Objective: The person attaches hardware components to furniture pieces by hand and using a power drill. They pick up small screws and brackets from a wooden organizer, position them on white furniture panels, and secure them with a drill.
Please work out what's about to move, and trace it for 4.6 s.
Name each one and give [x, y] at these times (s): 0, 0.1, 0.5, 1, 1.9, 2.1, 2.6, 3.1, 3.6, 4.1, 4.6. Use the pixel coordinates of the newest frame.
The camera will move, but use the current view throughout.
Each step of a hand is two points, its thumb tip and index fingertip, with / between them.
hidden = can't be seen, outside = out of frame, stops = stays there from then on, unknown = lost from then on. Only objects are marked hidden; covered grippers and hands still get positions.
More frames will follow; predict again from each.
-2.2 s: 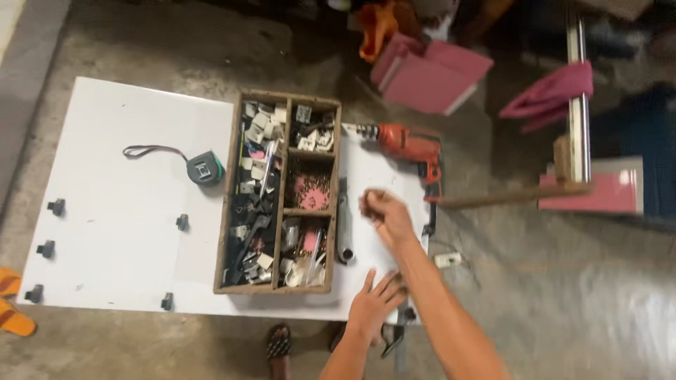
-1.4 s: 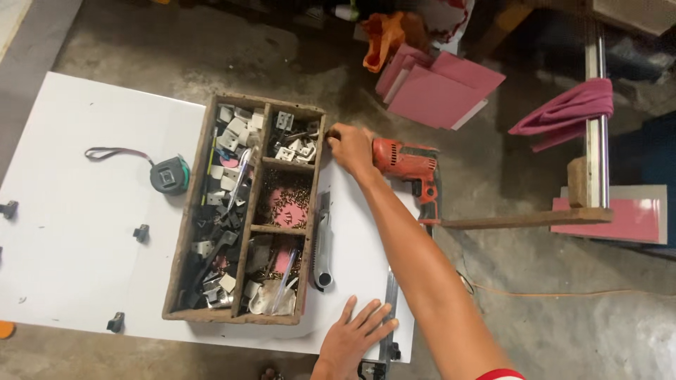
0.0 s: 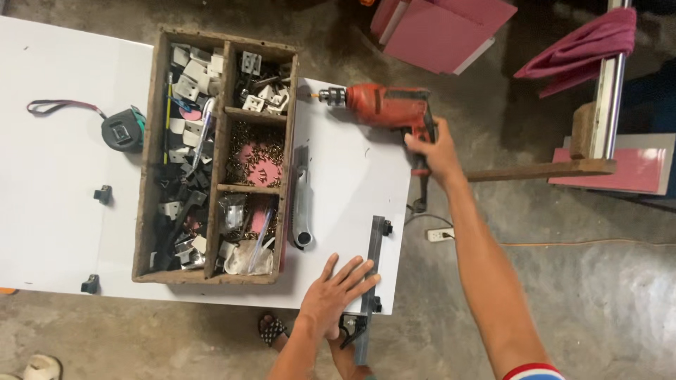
red and black power drill: [391, 107] [391, 105] [479, 171] outside [445, 372] [443, 367] [422, 364] [420, 358] [419, 353] [412, 351] [409, 350]
left hand: [334, 328]/[379, 279] [332, 332]/[379, 279] [326, 332]/[377, 278] [329, 327]/[377, 286] [329, 324]/[372, 279] [331, 325]/[373, 278] [331, 326]/[373, 278] [326, 318]/[375, 280] [324, 317]/[375, 279] [325, 318]/[375, 280] [328, 324]/[375, 279]
right hand: [405, 139]/[422, 122] [408, 136]/[420, 114] [490, 219]/[490, 208] outside outside/[461, 374] outside/[457, 367] outside/[442, 359] outside/[434, 353] outside/[435, 346] outside/[427, 344] outside/[423, 342]

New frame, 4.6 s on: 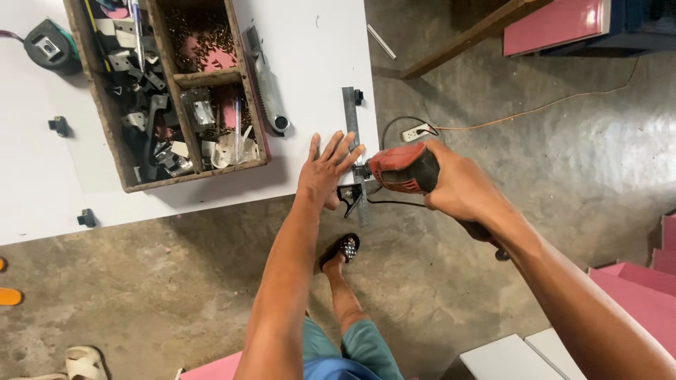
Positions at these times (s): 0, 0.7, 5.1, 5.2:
red and black power drill: [406, 169] [415, 163] hidden [448, 289]
left hand: [332, 204]/[363, 148] [334, 203]/[362, 150] [347, 155]/[343, 108] [351, 158]/[345, 107]
right hand: [428, 204]/[416, 159] [460, 183]/[414, 140] unknown

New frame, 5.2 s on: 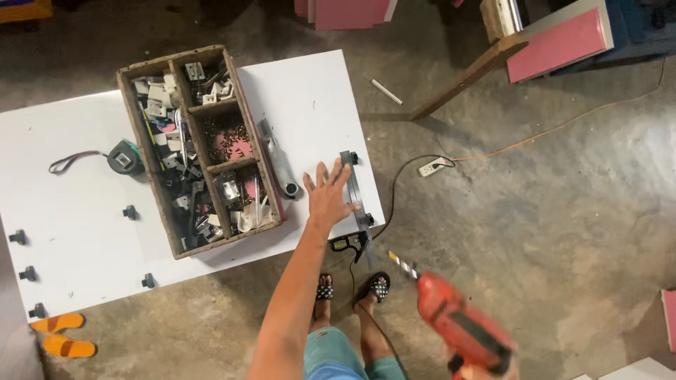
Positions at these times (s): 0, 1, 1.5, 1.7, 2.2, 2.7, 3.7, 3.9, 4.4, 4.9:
red and black power drill: [462, 325] [401, 159] [383, 154] [375, 152] [373, 149] [376, 148] [380, 152] [378, 152] [376, 152] [384, 155]
right hand: [464, 359]/[462, 333] [405, 196]/[410, 160] [390, 186]/[397, 140] [382, 182]/[386, 132] [389, 180]/[385, 131] [395, 176]/[394, 124] [400, 178]/[395, 131] [399, 179]/[392, 132] [394, 182]/[382, 140] [380, 183]/[401, 142]

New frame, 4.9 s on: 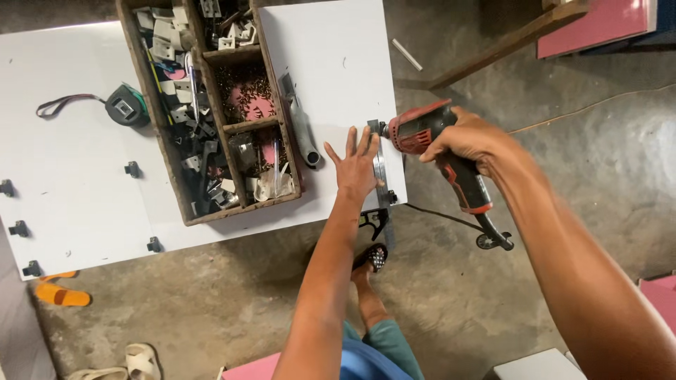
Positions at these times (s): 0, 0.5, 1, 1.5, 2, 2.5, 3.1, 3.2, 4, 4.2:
red and black power drill: [427, 129] [427, 127] [434, 128] [430, 125] [512, 185] [510, 268] [517, 267] [520, 265] [509, 221] [504, 232]
left hand: [381, 184]/[376, 136] [381, 183]/[377, 135] [380, 183]/[377, 135] [379, 183]/[376, 134] [371, 154]/[374, 124] [382, 186]/[372, 128] [383, 187]/[375, 128] [382, 188]/[375, 128] [377, 161]/[370, 117] [365, 129]/[387, 114]
right hand: [421, 162]/[445, 116] [424, 167]/[448, 114] [431, 167]/[455, 113] [435, 169]/[440, 119] [524, 238]/[497, 195] [516, 302]/[487, 278] [522, 307]/[498, 275] [524, 304]/[501, 273] [521, 263]/[494, 223] [514, 274]/[487, 240]

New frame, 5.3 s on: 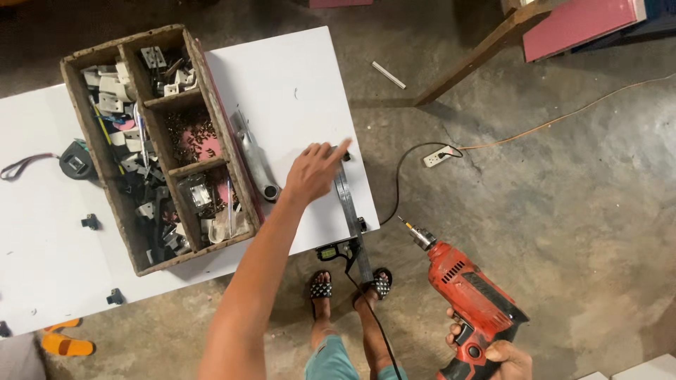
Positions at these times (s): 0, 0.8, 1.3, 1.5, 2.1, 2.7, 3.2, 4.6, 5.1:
red and black power drill: [474, 293] [464, 300] [458, 288] [458, 284] [448, 288] [444, 266] [443, 226] [368, 144] [367, 143]
left hand: [333, 169]/[354, 144] [350, 198]/[332, 152] [351, 212]/[335, 148] [349, 214]/[345, 152] [350, 213]/[341, 160] [351, 211]/[337, 158] [350, 213]/[340, 144] [348, 215]/[339, 151] [348, 213]/[337, 150]
right hand: [487, 340]/[466, 298] [477, 349]/[454, 308] [470, 338]/[447, 298] [471, 341]/[448, 294] [460, 342]/[439, 296] [454, 316]/[440, 267] [457, 282]/[435, 236] [391, 186]/[384, 145] [391, 185]/[379, 134]

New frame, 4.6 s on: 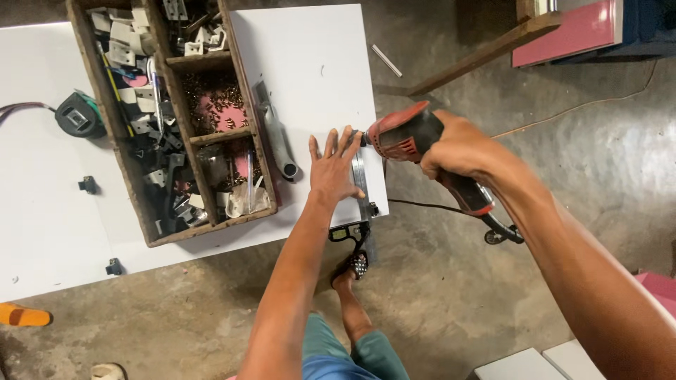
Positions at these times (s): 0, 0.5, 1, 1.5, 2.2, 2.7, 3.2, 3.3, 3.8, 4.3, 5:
right hand: [430, 176]/[421, 136] [434, 175]/[421, 124] [433, 174]/[419, 118] [438, 157]/[418, 114] [433, 168]/[412, 119] [440, 164]/[412, 124] [439, 159]/[412, 120] [434, 155]/[410, 120] [426, 152]/[405, 121] [425, 151]/[405, 120] [441, 155]/[411, 126]

